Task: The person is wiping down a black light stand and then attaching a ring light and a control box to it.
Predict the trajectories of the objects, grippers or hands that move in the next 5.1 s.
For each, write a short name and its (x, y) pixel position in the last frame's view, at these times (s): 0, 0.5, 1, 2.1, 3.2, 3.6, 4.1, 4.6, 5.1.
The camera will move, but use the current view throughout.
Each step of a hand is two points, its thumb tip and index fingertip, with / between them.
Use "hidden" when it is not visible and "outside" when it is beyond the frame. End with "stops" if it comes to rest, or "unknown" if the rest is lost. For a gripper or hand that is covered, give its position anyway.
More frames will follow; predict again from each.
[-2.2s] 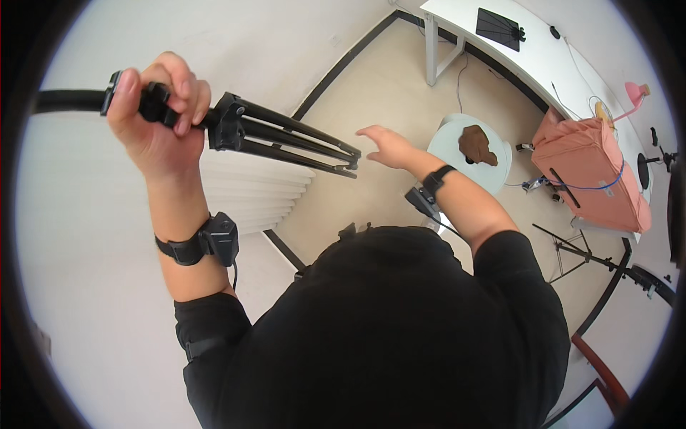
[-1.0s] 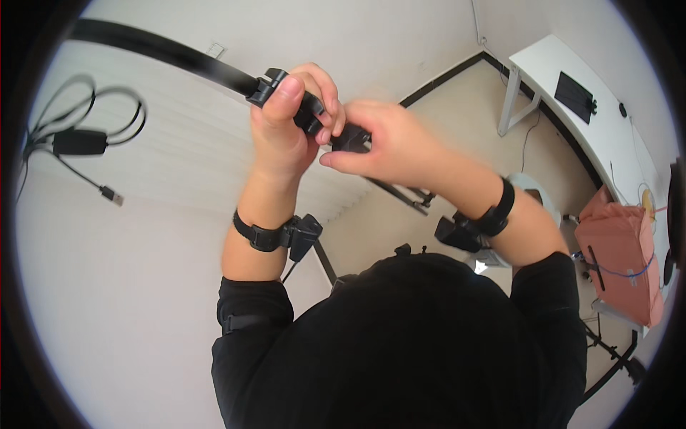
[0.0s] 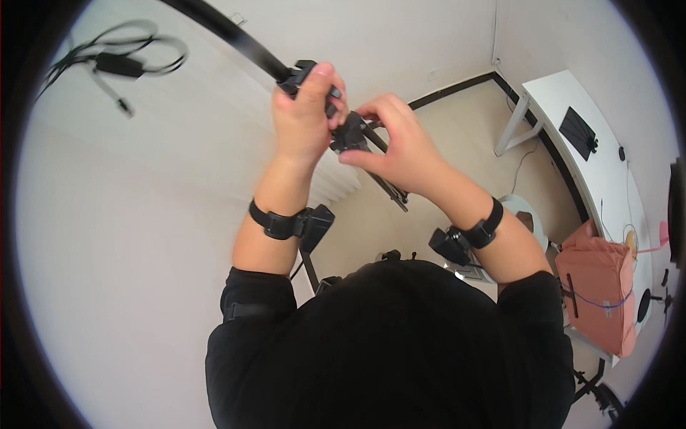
black tripod light stand with ring light: (327, 102) (322, 87) (325, 89) (340, 95) (355, 100) (356, 99) (364, 104) (359, 96) (353, 50)
left hand: (319, 61)/(333, 92) (333, 68)/(341, 95) (345, 71)/(348, 99) (359, 84)/(358, 112) (375, 88)/(372, 115) (376, 91)/(371, 117) (388, 94)/(381, 120) (377, 89)/(371, 117) (367, 42)/(367, 71)
right hand: (350, 151)/(361, 114) (360, 136)/(365, 145) (373, 153)/(360, 143) (384, 159)/(383, 153) (386, 169)/(386, 155) (394, 163)/(390, 152) (371, 160)/(376, 140) (373, 166)/(379, 140) (396, 184)/(408, 181)

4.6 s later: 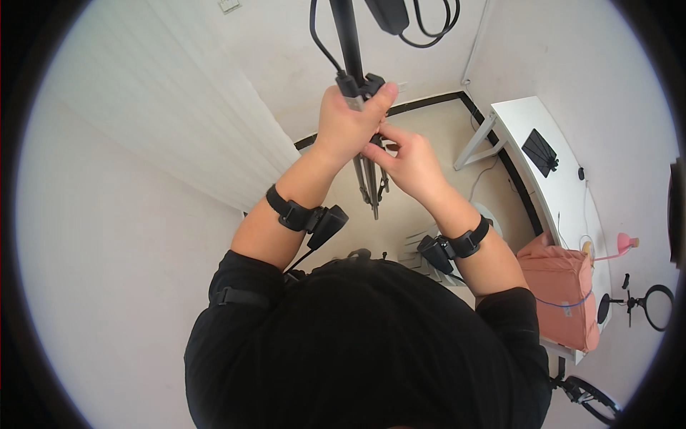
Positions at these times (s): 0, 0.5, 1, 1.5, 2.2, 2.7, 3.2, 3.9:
black tripod light stand with ring light: (367, 88) (365, 47) (388, 106) (399, 86) (395, 70) (385, 44) (431, 69) (288, 32)
left hand: (392, 83)/(379, 107) (394, 40)/(385, 65) (408, 28)/(405, 61) (446, 11)/(441, 41) (468, 20)/(451, 32) (467, 7)/(451, 17) (456, 21)/(440, 39) outside/(405, 36)
right hand: (365, 157)/(371, 134) (374, 181)/(385, 180) (392, 184)/(402, 189) (395, 194)/(396, 194) (396, 192)/(393, 186) (386, 192)/(384, 187) (410, 196)/(405, 195) (394, 215)/(395, 180)

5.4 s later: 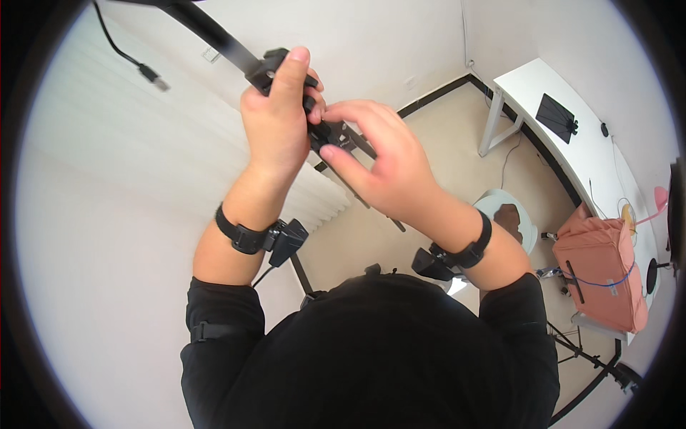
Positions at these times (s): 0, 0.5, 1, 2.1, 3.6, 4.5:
black tripod light stand with ring light: (303, 94) (264, 106) (218, 144) (231, 153) (240, 169) (253, 167)
left hand: (295, 47)/(306, 76) (279, 86)/(288, 107) (217, 120)/(229, 134) (228, 134)/(235, 144) (229, 152)/(238, 161) (241, 149)/(247, 161)
right hand: (338, 151)/(340, 121) (308, 156)/(302, 138) (352, 209)/(352, 191) (312, 208)/(312, 193) (322, 202)/(324, 203) (327, 210)/(332, 218)

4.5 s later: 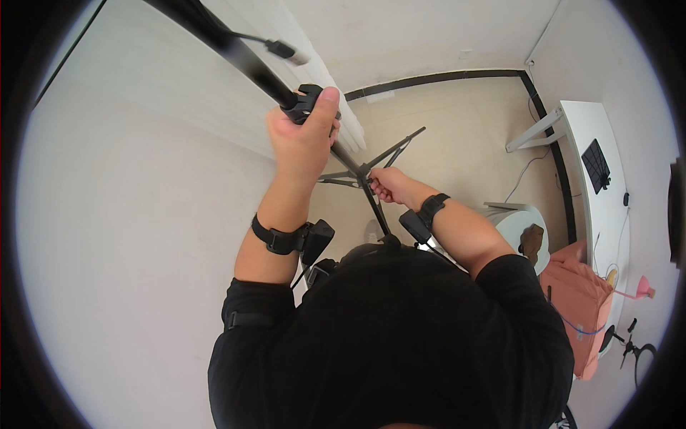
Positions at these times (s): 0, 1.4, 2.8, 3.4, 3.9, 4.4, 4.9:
black tripod light stand with ring light: (304, 104) (338, 104) (348, 122) (358, 130) (356, 139) (348, 148) (350, 148)
left hand: (327, 87)/(329, 107) (357, 88)/(345, 113) (360, 116)/(343, 132) (364, 118)/(359, 130) (373, 134)/(365, 147) (375, 134)/(365, 154) (387, 150)/(376, 149)
right hand: (368, 172)/(372, 184) (377, 174)/(374, 173) (377, 176)/(379, 181) (383, 175)/(385, 186) (387, 181)/(389, 187) (389, 189)/(389, 183) (387, 178)/(387, 185)

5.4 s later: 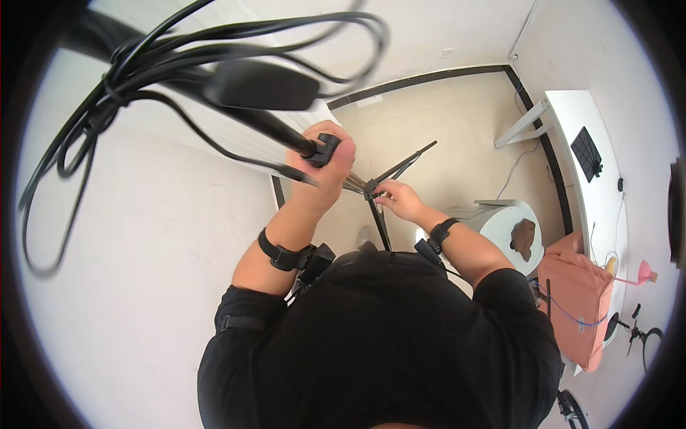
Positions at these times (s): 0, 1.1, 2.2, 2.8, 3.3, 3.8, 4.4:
black tripod light stand with ring light: (323, 150) (324, 155) (326, 159) (322, 156) (337, 159) (348, 145) (330, 136)
left hand: (351, 138)/(343, 159) (360, 140)/(351, 158) (361, 144)/(355, 160) (363, 144)/(350, 160) (374, 149)/(363, 163) (361, 150)/(357, 148) (342, 141)/(338, 140)
right hand: (378, 198)/(378, 192) (380, 192)/(379, 185) (377, 181)/(376, 184) (377, 186)/(380, 182) (387, 192)/(385, 185) (430, 233)/(428, 231) (438, 274)/(439, 271)

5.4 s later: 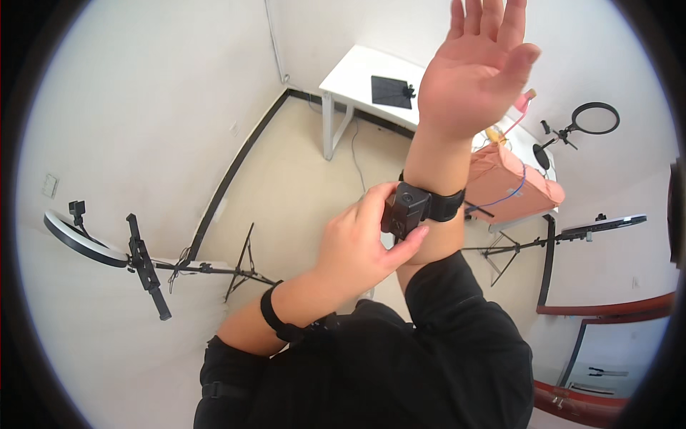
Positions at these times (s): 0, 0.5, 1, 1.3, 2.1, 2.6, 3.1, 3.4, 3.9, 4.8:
brown cloth: (391, 207) (391, 207) (391, 207) (391, 207) (390, 211) (393, 225) (382, 238) (394, 223) (404, 221) (404, 221)
left hand: (422, 234)/(396, 190) (513, 236)/(488, 156) unknown
right hand: (560, 73)/outside (621, 113)/(601, 33) (372, 253)/(368, 223) (366, 255)/(356, 224) (388, 224)/(386, 207) (393, 236)/(393, 220) (385, 245)/(384, 230) (391, 236)/(391, 219) (400, 129)/(405, 108) (406, 68)/(402, 65)

